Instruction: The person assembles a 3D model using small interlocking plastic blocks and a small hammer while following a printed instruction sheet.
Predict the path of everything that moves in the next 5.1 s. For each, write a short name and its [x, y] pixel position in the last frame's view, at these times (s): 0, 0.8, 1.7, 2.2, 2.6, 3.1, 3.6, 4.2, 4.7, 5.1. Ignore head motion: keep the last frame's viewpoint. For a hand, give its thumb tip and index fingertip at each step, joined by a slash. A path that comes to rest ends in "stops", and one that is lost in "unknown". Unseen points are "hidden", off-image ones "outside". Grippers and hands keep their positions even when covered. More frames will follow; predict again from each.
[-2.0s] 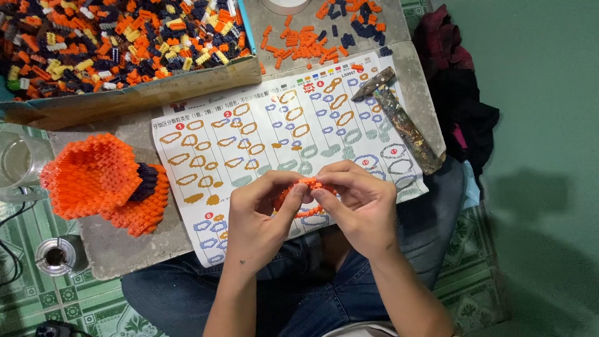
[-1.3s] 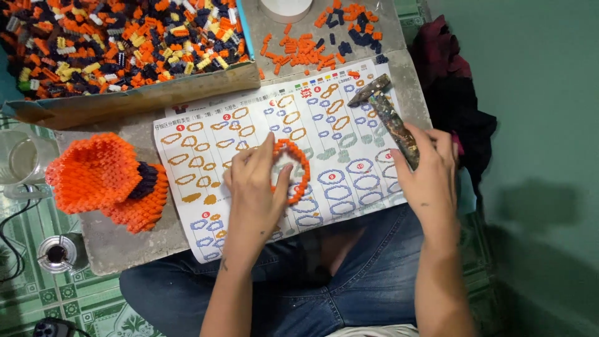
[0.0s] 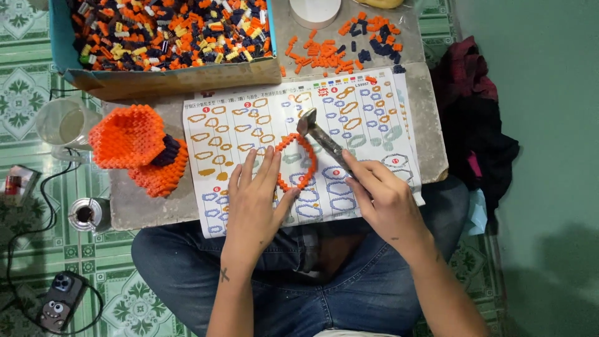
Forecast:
orange block ring: [295, 163] [304, 175] [293, 163] [360, 161] [366, 153] [361, 156] [365, 160] [366, 157] [359, 164] [351, 167]
small hammer: [329, 147] [408, 130] [407, 146] stops
orange bowl-shaped block piece: [127, 137] [127, 137] [113, 133] [257, 172] [272, 173] [273, 173] [272, 177] [272, 163] [278, 174] [275, 174]
left hand: [298, 189]/[280, 154] [233, 209]/[223, 188] [143, 162]/[77, 139] [243, 212]/[236, 154] [252, 209]/[248, 150] [271, 211]/[253, 145] [279, 211]/[242, 146] [284, 194]/[261, 132] [247, 201]/[238, 149] [242, 196]/[242, 159]
right hand: [350, 179]/[341, 152] [423, 171]/[414, 138] [294, 212]/[288, 162] [350, 205]/[353, 162] [357, 194]/[364, 148] [362, 198]/[359, 152] [357, 198]/[366, 150] [362, 194]/[366, 150] [358, 203]/[367, 150] [366, 200]/[370, 152]

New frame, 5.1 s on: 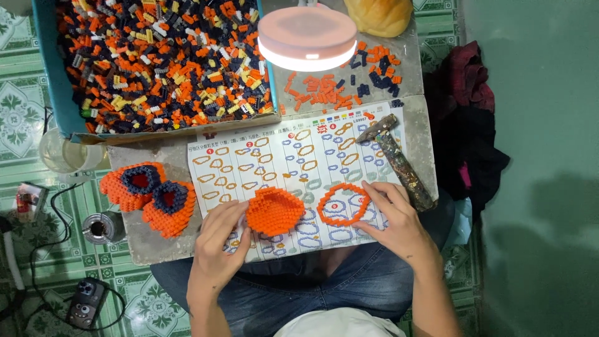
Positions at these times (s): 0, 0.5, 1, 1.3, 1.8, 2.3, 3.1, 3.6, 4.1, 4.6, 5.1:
orange block ring: [343, 205] [342, 203] [346, 206] [350, 202] [323, 215] [296, 206] [334, 201] [354, 183] [348, 181] stops
orange bowl-shaped block piece: [275, 212] [278, 211] [278, 212] [278, 212] [278, 212] [275, 208] [283, 210] [289, 211] [300, 219] [300, 236] [300, 241]
left hand: [247, 233]/[246, 203] [251, 233]/[251, 203] [242, 231]/[241, 210] [242, 232]/[239, 214] [234, 225]/[235, 214] [244, 216]/[243, 205] [259, 214]/[257, 214] [269, 221]/[264, 205] [286, 246]/[284, 235] [295, 255]/[289, 249] [298, 264]/[293, 258]
right hand: [357, 226]/[363, 183] [356, 225]/[368, 181] [375, 212]/[375, 188] [379, 212]/[380, 189] [353, 216]/[349, 201] [328, 204]/[324, 189] [361, 205]/[358, 191] [381, 186]/[382, 174] [302, 250]/[301, 223] [301, 258]/[304, 245] [303, 265]/[305, 254]

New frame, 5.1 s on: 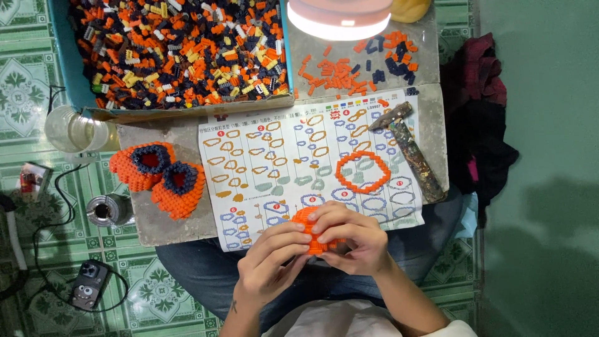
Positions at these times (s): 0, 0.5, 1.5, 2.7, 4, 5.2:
orange block ring: [363, 172] [363, 172] [362, 176] [369, 195] [315, 209] [302, 204]
orange bowl-shaped block piece: [314, 230] [313, 232] [300, 207] [296, 210] [299, 207] [302, 206]
left hand: [311, 254]/[306, 247] [312, 256]/[306, 250] [272, 212]/[269, 203] [271, 221]/[267, 203] [281, 228]/[274, 204] [275, 219]/[268, 204]
right hand: [317, 254]/[320, 243] [316, 252]/[317, 244] [386, 195]/[387, 174] [398, 209]/[399, 188] [350, 216]/[347, 199] [332, 210]/[331, 197]

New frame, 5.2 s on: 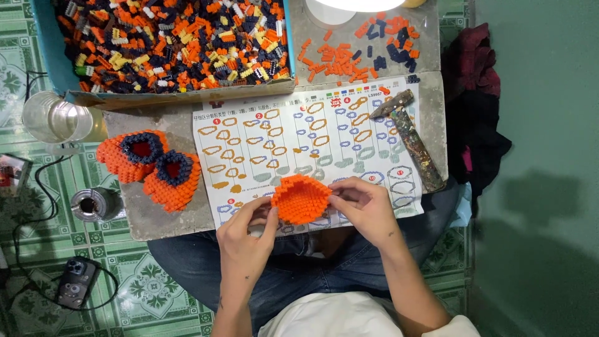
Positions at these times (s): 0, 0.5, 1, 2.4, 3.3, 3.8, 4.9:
left hand: [274, 214]/[266, 199] [275, 216]/[270, 199] [277, 219]/[272, 203] [282, 202]/[275, 190] [299, 226]/[278, 180] [299, 224]/[278, 182] [294, 218]/[278, 180]

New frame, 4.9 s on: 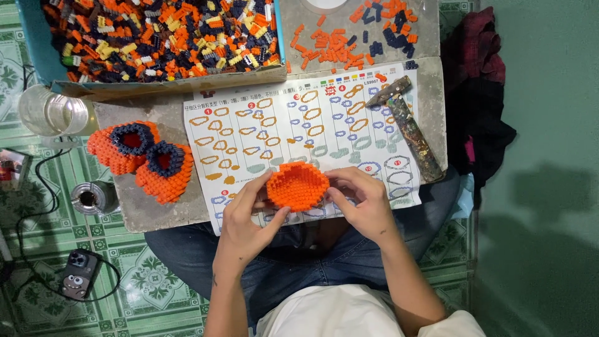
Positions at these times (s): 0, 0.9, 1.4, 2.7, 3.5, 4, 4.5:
orange bowl-shaped block piece: [298, 187] [297, 188] [296, 188] [295, 186] [294, 184] [294, 179] [292, 176]
left hand: [289, 209]/[272, 170] [286, 209]/[271, 171] [282, 207]/[270, 170] [281, 211]/[269, 173] [268, 200]/[264, 171] [301, 294]/[299, 304] unknown

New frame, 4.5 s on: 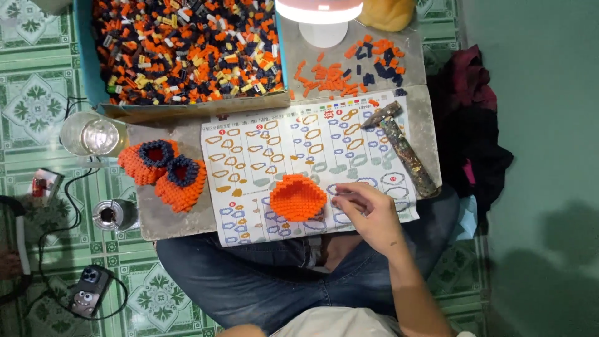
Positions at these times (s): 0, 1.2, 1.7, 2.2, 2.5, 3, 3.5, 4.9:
orange block ring: [298, 197] [298, 197] [298, 197] [298, 196] [299, 195] [311, 191] [315, 188] [369, 168]
orange bowl-shaped block piece: [298, 198] [298, 198] [298, 198] [298, 198] [299, 196] [311, 194] [315, 189] [283, 186]
right hand: [335, 203]/[332, 187] [310, 243]/[311, 237] [325, 265]/[314, 272] [312, 199]/[320, 169] [311, 191]/[322, 177] [326, 189]/[334, 185] [335, 187]/[336, 181] [386, 173]/[390, 154]

